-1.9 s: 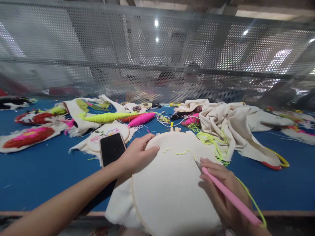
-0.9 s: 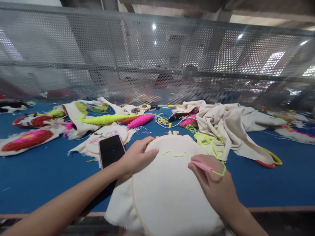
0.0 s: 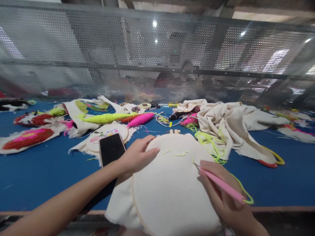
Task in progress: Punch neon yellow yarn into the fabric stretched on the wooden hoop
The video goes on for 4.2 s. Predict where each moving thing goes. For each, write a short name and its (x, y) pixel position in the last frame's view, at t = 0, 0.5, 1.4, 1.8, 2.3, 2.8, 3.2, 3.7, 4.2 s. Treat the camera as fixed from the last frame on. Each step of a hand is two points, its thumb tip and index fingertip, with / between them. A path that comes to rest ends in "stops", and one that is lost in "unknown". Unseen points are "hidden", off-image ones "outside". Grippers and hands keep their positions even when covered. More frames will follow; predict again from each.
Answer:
pink punch needle: (220, 184) (216, 180) (219, 205) (227, 192) (211, 180) (220, 207) (218, 209) (215, 197) (214, 208)
right hand: (203, 178)/(201, 168) (200, 175)/(197, 167) (200, 186)/(199, 178) (205, 182)/(203, 175) (195, 176)/(195, 174) (202, 194)/(202, 181) (200, 196)/(198, 183) (194, 180)/(193, 180) (195, 191)/(196, 182)

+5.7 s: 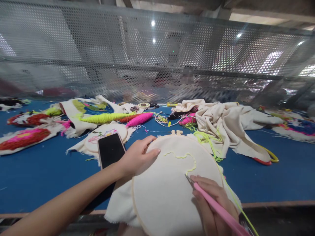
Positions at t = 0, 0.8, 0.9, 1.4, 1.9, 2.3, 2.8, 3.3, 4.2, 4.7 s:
pink punch needle: (218, 207) (212, 204) (208, 202) (202, 202) (205, 207) (208, 181) (201, 161) (191, 151) (190, 150) (187, 177)
right hand: (197, 192)/(196, 184) (189, 187)/(189, 180) (188, 186)/(187, 180) (185, 185)/(184, 176) (190, 193)/(189, 184) (187, 175)/(186, 179) (190, 174)/(187, 174) (183, 164)/(183, 167) (180, 162)/(180, 165) (177, 175)/(176, 175)

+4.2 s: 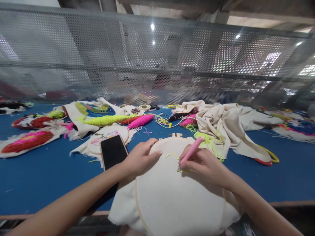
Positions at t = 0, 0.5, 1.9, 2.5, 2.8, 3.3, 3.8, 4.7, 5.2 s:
pink punch needle: (191, 151) (189, 178) (177, 173) (185, 159) (175, 174) (192, 158) (171, 175) (189, 157) (175, 162)
right hand: (182, 163)/(181, 165) (179, 176)/(178, 176) (172, 175)/(175, 178) (173, 168)/(172, 168) (167, 173)/(167, 173) (175, 166)/(173, 166) (164, 168)/(161, 168) (172, 163)/(171, 163) (165, 165)/(164, 165)

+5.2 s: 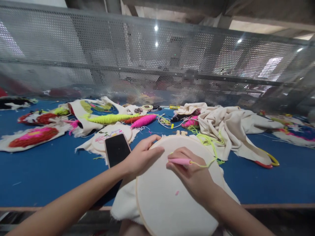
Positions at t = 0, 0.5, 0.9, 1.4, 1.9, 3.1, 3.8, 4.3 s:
pink punch needle: (180, 161) (191, 151) (193, 152) (184, 160) (195, 150) (178, 164) (164, 135) (162, 135)
loose neon yellow yarn: (208, 142) (209, 142) (209, 141) (209, 142) (209, 141) (207, 142) (205, 138) (203, 147)
left hand: (166, 148)/(165, 146) (166, 147)/(164, 148) (165, 147)/(165, 148) (165, 149)/(165, 147) (165, 148)/(165, 148) (166, 147)/(165, 147) (162, 139)/(166, 140) (167, 141)/(164, 140)
right hand: (170, 163)/(169, 164) (178, 159)/(175, 159) (179, 159)/(176, 159) (170, 164)/(169, 164) (179, 155)/(178, 155) (171, 159)/(170, 164) (161, 142)/(163, 147) (175, 130)/(179, 133)

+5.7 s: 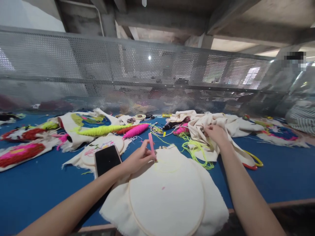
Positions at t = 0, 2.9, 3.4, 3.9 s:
red and yellow handled scissors: (253, 163) (196, 148) (193, 155) (191, 162)
left hand: (157, 155)/(154, 147) (156, 148)/(156, 145) stops
right hand: (205, 128)/(205, 132) (201, 154)/(201, 146) unknown

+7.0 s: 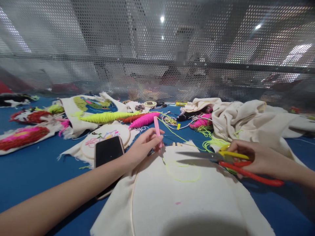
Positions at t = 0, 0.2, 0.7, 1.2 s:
red and yellow handled scissors: (221, 159) (229, 133) (227, 137) (231, 130)
right hand: (231, 154)/(236, 149) (234, 142)/(240, 137) (234, 144)/(239, 138) (238, 139)/(243, 131)

